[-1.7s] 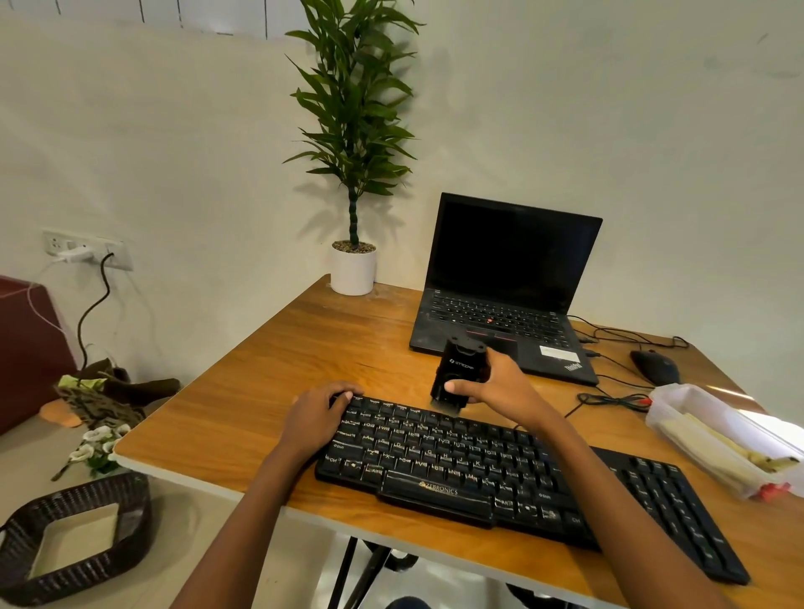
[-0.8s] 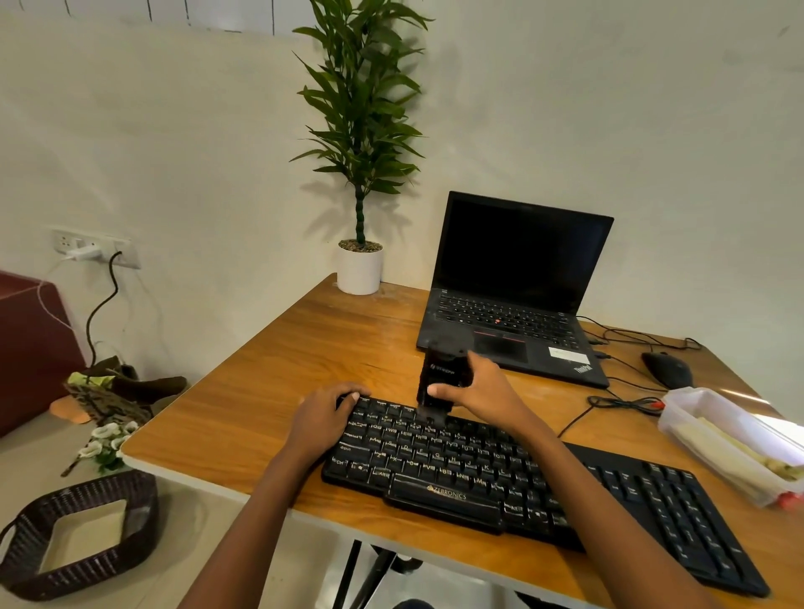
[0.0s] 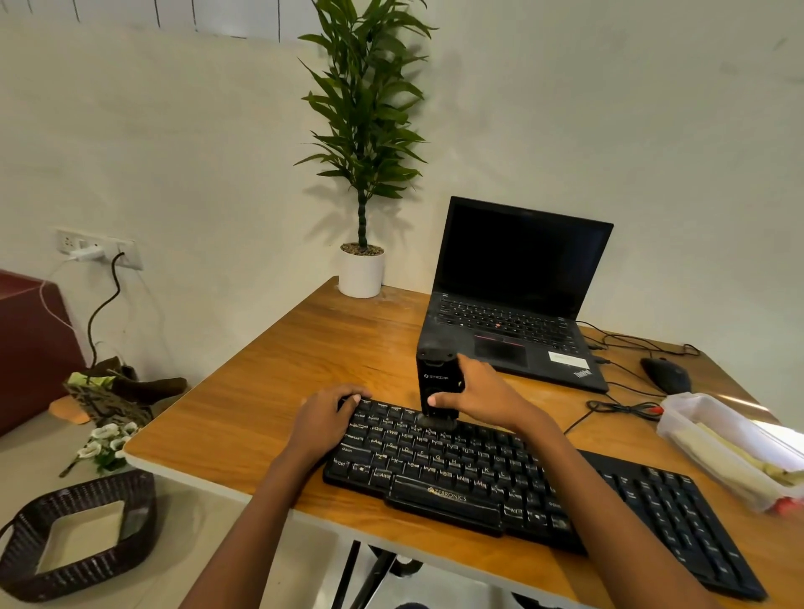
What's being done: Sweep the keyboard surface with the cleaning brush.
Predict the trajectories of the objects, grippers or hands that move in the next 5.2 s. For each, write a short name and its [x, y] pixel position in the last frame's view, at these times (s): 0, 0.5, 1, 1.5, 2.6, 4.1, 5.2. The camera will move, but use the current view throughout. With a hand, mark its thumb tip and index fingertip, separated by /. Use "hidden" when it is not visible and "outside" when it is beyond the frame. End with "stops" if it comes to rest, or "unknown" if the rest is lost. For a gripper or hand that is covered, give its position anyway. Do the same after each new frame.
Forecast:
black cleaning brush: [438, 385] [433, 383] [426, 380] [420, 371] [418, 376] [396, 362] [381, 369]
left hand: [357, 395]/[370, 392] [356, 393]/[371, 391] [358, 392]/[373, 392] [357, 393]/[371, 392] [357, 393]/[371, 392] [352, 402]/[362, 374] [352, 401]/[346, 364]
right hand: [425, 396]/[428, 360] [421, 393]/[429, 359] [413, 387]/[421, 355] [407, 382]/[418, 350] [406, 392]/[409, 356] [382, 370]/[393, 341] [366, 377]/[378, 346]

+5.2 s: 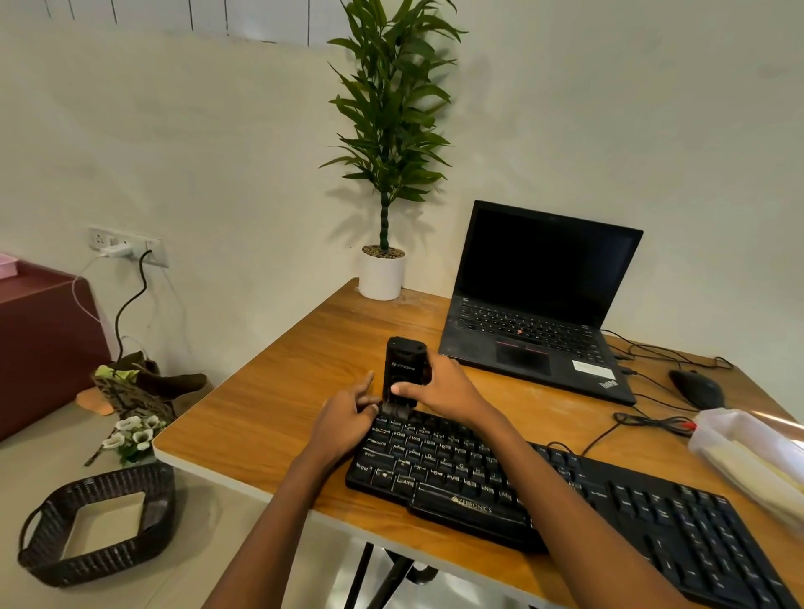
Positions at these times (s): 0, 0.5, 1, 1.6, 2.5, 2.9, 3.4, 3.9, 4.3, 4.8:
black cleaning brush: [404, 373] [401, 366] [406, 373] [412, 377] [669, 443] [719, 471] [690, 523] [658, 516] [649, 507] [608, 513]
left hand: [374, 404]/[368, 367] [374, 403]/[367, 363] [375, 402]/[365, 361] [377, 402]/[371, 359] [377, 401]/[389, 377] [439, 463]/[440, 429] [552, 605]/[558, 552] [554, 605]/[549, 536] [553, 601]/[550, 533] [554, 600]/[549, 541]
right hand: [390, 381]/[401, 350] [387, 374]/[399, 346] [391, 382]/[400, 350] [399, 392]/[403, 358] [655, 450]/[656, 419] [695, 454]/[709, 440] [650, 498]/[684, 476] [624, 482]/[647, 470] [613, 483]/[639, 477] [575, 481]/[594, 459]

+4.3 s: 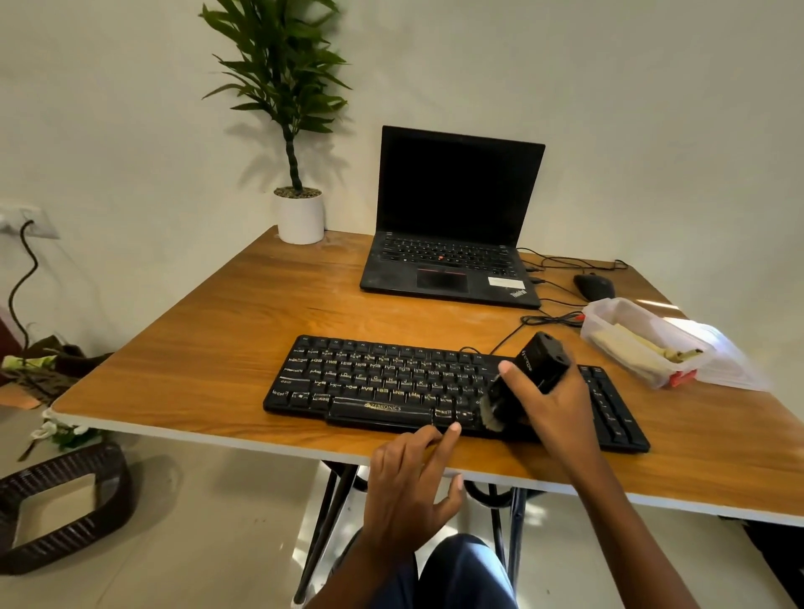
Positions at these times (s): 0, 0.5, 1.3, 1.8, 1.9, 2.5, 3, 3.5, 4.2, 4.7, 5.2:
black cleaning brush: [525, 379] [494, 391] [522, 381] [531, 340] [521, 333] [503, 359] [511, 338] [512, 351] [497, 345] [494, 356] [494, 354]
left hand: [457, 471]/[452, 419] [457, 470]/[451, 425] [457, 470]/[448, 424] [463, 473]/[452, 421] [468, 474]/[453, 421] stops
right hand: [497, 365]/[518, 356] [467, 370]/[483, 350] [501, 356]/[516, 342] [511, 319]/[529, 309] [497, 317]/[519, 304] [482, 341]/[495, 332] [490, 326]/[508, 313] [489, 333]/[509, 323] [475, 336]/[495, 326] [470, 345]/[490, 340] [473, 339]/[489, 332]

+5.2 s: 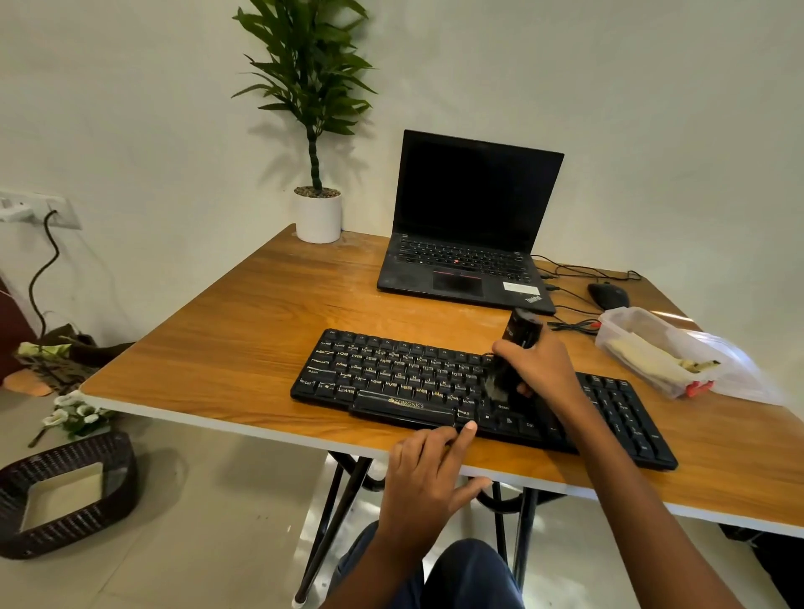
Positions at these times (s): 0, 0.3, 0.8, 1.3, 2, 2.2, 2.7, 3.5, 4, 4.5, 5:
black cleaning brush: [511, 355] [502, 350] [491, 345] [503, 359] [491, 357] [498, 341] [492, 379] [496, 359] [476, 350] [491, 333] [491, 341]
right hand: [492, 340]/[507, 333] [485, 337]/[496, 336] [468, 339]/[485, 325] [481, 347]/[494, 343] [468, 348]/[484, 339] [474, 333]/[492, 324] [468, 366]/[485, 359] [473, 346]/[490, 343] [455, 344]/[470, 334] [473, 320]/[493, 311] [470, 336]/[486, 330]

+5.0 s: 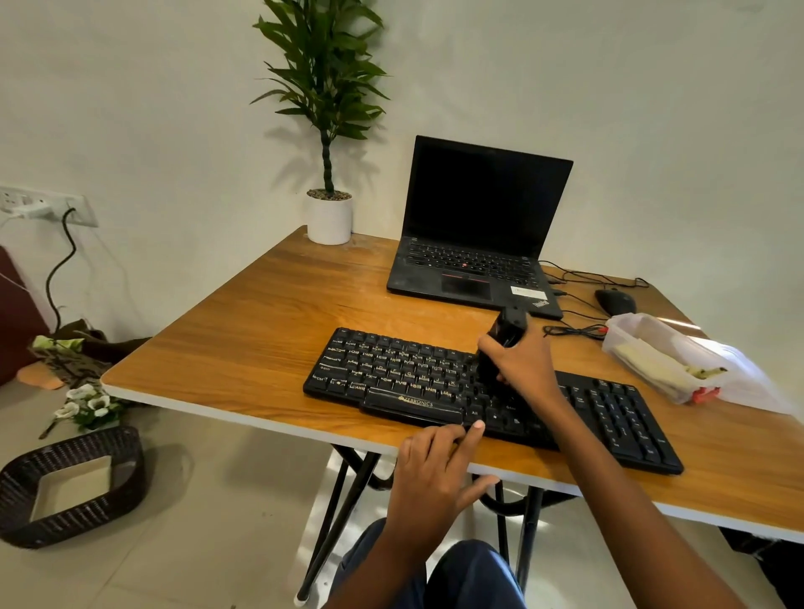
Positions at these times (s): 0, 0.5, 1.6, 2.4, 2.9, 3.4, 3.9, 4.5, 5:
black cleaning brush: [500, 343] [492, 331] [512, 330] [483, 320] [478, 328] [465, 334] [462, 330] [441, 321] [431, 320]
left hand: [496, 468]/[474, 418] [495, 470]/[474, 419] [415, 382]/[416, 358] [335, 322]/[344, 325] [335, 321]/[344, 325] [335, 321]/[336, 323] stops
right hand: [479, 337]/[495, 331] [473, 319]/[492, 313] [494, 310]/[510, 308] [465, 313]/[478, 299] [462, 318]/[474, 303] [448, 323]/[455, 305] [440, 319]/[449, 317] [426, 314]/[433, 309] [417, 326]/[417, 308]

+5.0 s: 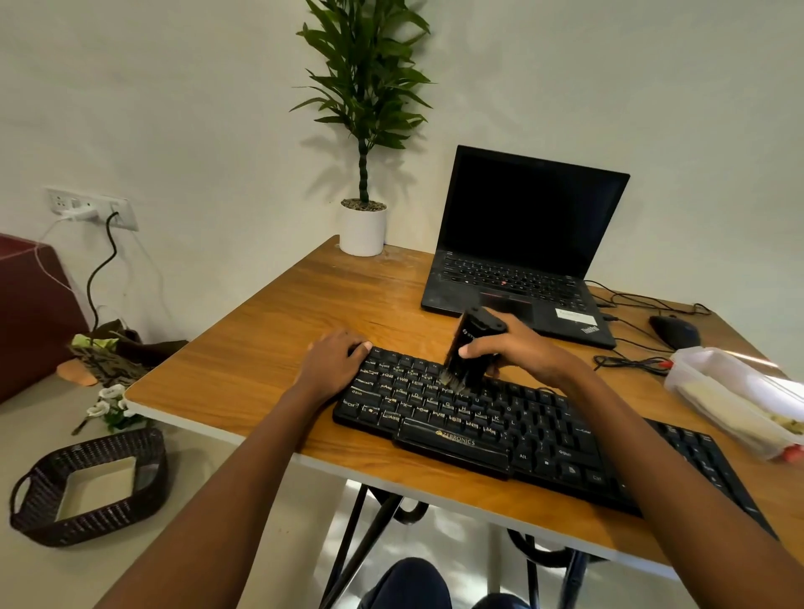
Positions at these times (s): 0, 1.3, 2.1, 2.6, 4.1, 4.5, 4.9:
black cleaning brush: [472, 348] [479, 342] [451, 346] [455, 342] [511, 347] [483, 347] [465, 343]
right hand: [458, 354]/[457, 333] [470, 357]/[466, 339] [443, 362]/[439, 344] [447, 362]/[446, 349] [504, 360]/[490, 345] [476, 361]/[469, 346] [456, 357]/[457, 343]

